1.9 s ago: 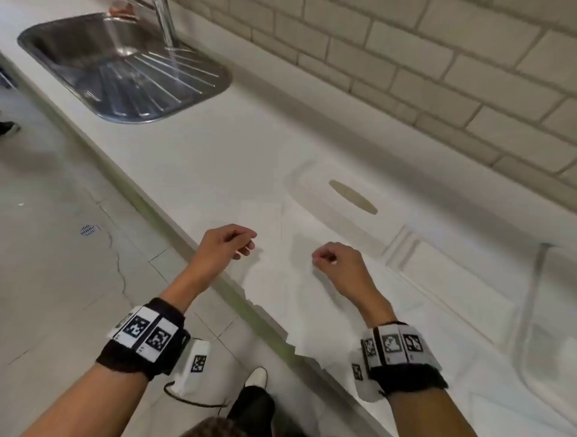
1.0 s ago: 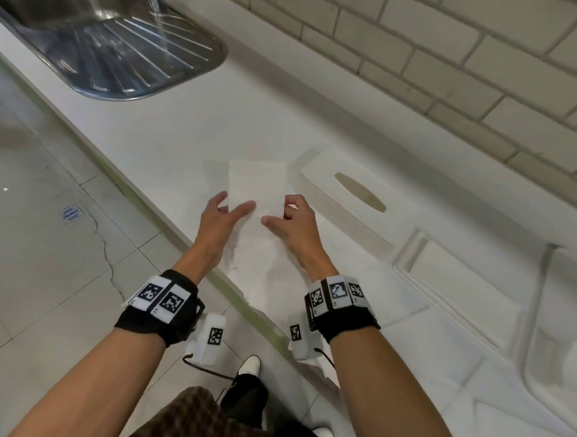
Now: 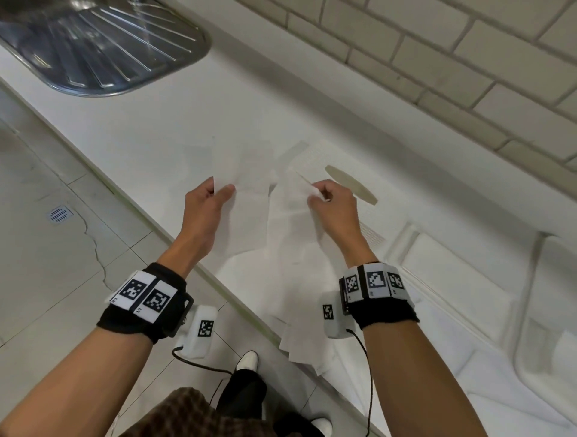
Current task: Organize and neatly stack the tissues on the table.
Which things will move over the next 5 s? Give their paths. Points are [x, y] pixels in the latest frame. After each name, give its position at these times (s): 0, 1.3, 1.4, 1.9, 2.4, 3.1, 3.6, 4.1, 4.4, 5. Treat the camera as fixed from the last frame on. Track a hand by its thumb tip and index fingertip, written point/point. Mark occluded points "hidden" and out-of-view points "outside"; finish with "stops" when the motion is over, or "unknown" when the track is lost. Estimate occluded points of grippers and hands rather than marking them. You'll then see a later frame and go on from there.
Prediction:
stack of white tissues: [242, 194] [256, 246] [255, 249] [261, 244] [285, 234] [265, 235] [266, 215] [311, 231] [318, 221] [321, 234]
left hand: [234, 187]/[239, 185] [254, 222]/[259, 216] [253, 225]/[258, 219] [254, 226]/[259, 218] [265, 194]/[277, 203] [261, 211]/[260, 205] [263, 198]/[264, 190] [311, 215]/[311, 203] [314, 222]/[312, 206] [316, 230]/[314, 207]
right hand: [312, 198]/[306, 193] [296, 228]/[286, 214] [293, 244]/[285, 226] [323, 208]/[320, 205] [302, 211]/[305, 212] [292, 274]/[297, 256] [361, 209]/[362, 196] [318, 218]/[336, 196] [322, 231]/[322, 215] [315, 237]/[318, 221]

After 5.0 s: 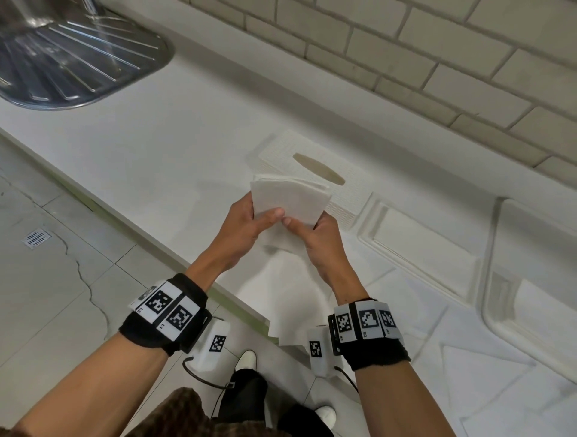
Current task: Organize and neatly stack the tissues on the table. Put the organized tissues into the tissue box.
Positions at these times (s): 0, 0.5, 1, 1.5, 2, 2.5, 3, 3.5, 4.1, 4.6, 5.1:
stack of white tissues: [288, 209] [298, 220] [299, 225] [283, 234] [281, 238] [287, 239] [454, 229] [447, 245] [440, 249] [446, 252] [446, 252]
left hand: [284, 209]/[281, 189] [299, 214]/[296, 205] [275, 225]/[272, 211] [255, 234]/[255, 220] [248, 243]/[250, 227] [245, 230]/[251, 221] [395, 216]/[396, 209] [402, 221]/[398, 210] [394, 223]/[386, 202] [289, 190]/[298, 179] [291, 227]/[289, 215]
right hand: [285, 216]/[286, 202] [308, 206]/[308, 199] [323, 230]/[327, 218] [308, 244]/[311, 231] [308, 252]/[311, 238] [320, 249]/[319, 237] [481, 248]/[501, 236] [472, 264]/[485, 255] [465, 271]/[483, 264] [343, 247]/[344, 238] [307, 248]/[307, 242]

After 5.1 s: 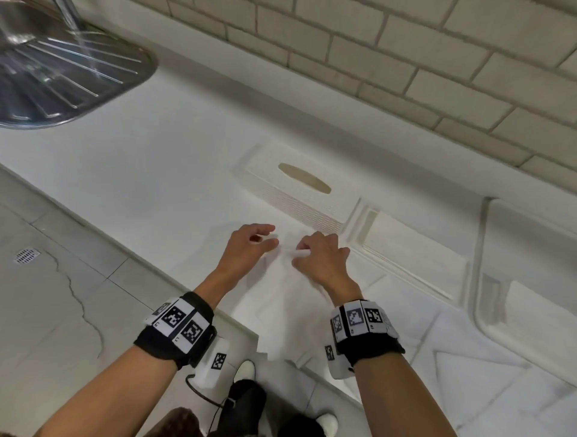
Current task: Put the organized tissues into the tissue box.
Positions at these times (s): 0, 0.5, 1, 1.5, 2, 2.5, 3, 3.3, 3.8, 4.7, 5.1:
stack of white tissues: [275, 266] [288, 234] [289, 240] [283, 208] [336, 270] [334, 250] [329, 259] [322, 234] [336, 268] [314, 249] [349, 254]
left hand: [277, 239]/[275, 227] [291, 216]/[294, 222] [283, 222]/[288, 223] [273, 186]/[278, 191] [327, 210]/[353, 233] [332, 236]/[333, 226] [329, 239]/[331, 233] [319, 222]/[320, 209] [321, 223]/[340, 237] [312, 233]/[314, 225] [330, 214]/[351, 227]
right hand: [296, 259]/[296, 252] [351, 248]/[354, 241] [347, 274]/[348, 264] [354, 253]/[346, 234] [359, 238]/[360, 203] [393, 307]/[417, 295] [396, 305]/[398, 293] [387, 274]/[385, 263] [360, 237]/[357, 222] [342, 309]/[350, 302] [375, 227]/[385, 230]

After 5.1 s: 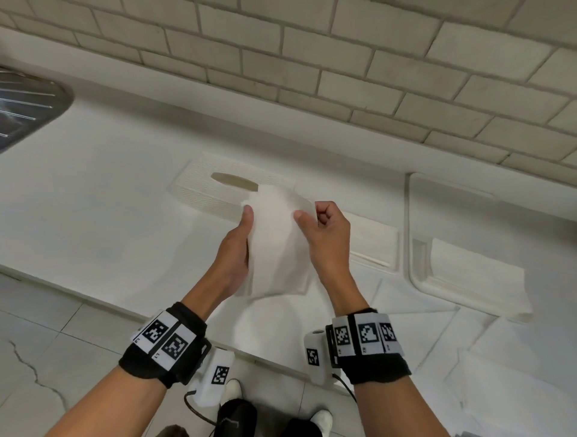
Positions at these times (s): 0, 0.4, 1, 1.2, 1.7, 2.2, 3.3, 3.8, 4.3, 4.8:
stack of white tissues: [278, 241] [283, 254] [286, 241] [285, 242] [288, 246] [284, 261] [289, 252] [290, 255] [325, 236] [363, 223]
left hand: [253, 208]/[277, 217] [283, 245]/[282, 227] [285, 248]/[279, 226] [279, 246]/[275, 224] [277, 245]/[274, 225] [291, 254]/[290, 244] [259, 253]/[260, 242] [250, 252]/[256, 243] [277, 227]/[280, 219] [320, 212]/[321, 205]
right hand: [296, 212]/[304, 213] [294, 225]/[315, 212] [285, 246]/[290, 230] [286, 243]/[291, 228] [291, 242]/[292, 229] [304, 240]/[301, 240] [314, 262]/[316, 252] [317, 270]/[317, 261] [362, 254]/[368, 245] [394, 236]/[401, 229]

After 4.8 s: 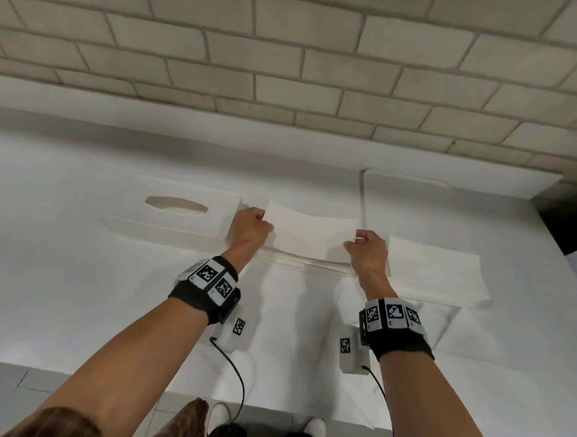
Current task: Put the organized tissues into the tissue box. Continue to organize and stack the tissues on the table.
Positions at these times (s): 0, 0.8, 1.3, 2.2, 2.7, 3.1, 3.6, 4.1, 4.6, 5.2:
stack of white tissues: [309, 234] [325, 253] stops
stack of white tissues: hidden [341, 328] [341, 328] [261, 280] [343, 311] [307, 292] [287, 290] [347, 287] [352, 286] [333, 296]
left hand: [269, 226]/[270, 217] [281, 226]/[284, 214] [331, 293]/[325, 270] [255, 266]/[259, 256] [337, 266]/[349, 274] [306, 271]/[308, 259] [285, 270]/[285, 260] [331, 255]/[345, 259] [356, 285]/[355, 267] [342, 295]/[339, 283]
right hand: [348, 240]/[356, 232] [359, 291]/[364, 278] [349, 303]/[354, 297] [315, 322]/[318, 319] [358, 281]/[362, 284] [371, 354]/[365, 310] [371, 303]/[371, 298] [366, 269]/[371, 257] [369, 285]/[368, 275] [367, 285]/[365, 276]

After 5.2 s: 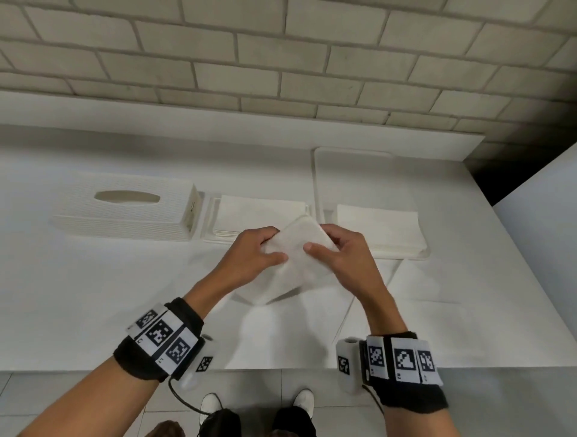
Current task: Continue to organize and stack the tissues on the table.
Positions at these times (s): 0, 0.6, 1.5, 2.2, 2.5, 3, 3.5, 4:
stack of white tissues: [284, 259] [277, 259] [265, 209] [266, 219] [252, 215] stops
stack of white tissues: hidden [424, 325] [424, 325] [424, 325] [424, 325] [444, 332] [412, 306] [350, 276]
left hand: [289, 256]/[286, 246] [240, 257]/[244, 244] [230, 199]/[221, 187] [232, 210]/[216, 192] [303, 197]/[306, 178] [397, 269]/[407, 266] [433, 298]/[430, 273] [358, 258]/[363, 254]
right hand: [307, 242]/[305, 235] [305, 267]/[301, 256] [301, 209]/[307, 198] [302, 217]/[313, 207] [367, 229]/[369, 224] [443, 321]/[470, 324] [446, 295]/[455, 281] [420, 297]/[425, 296]

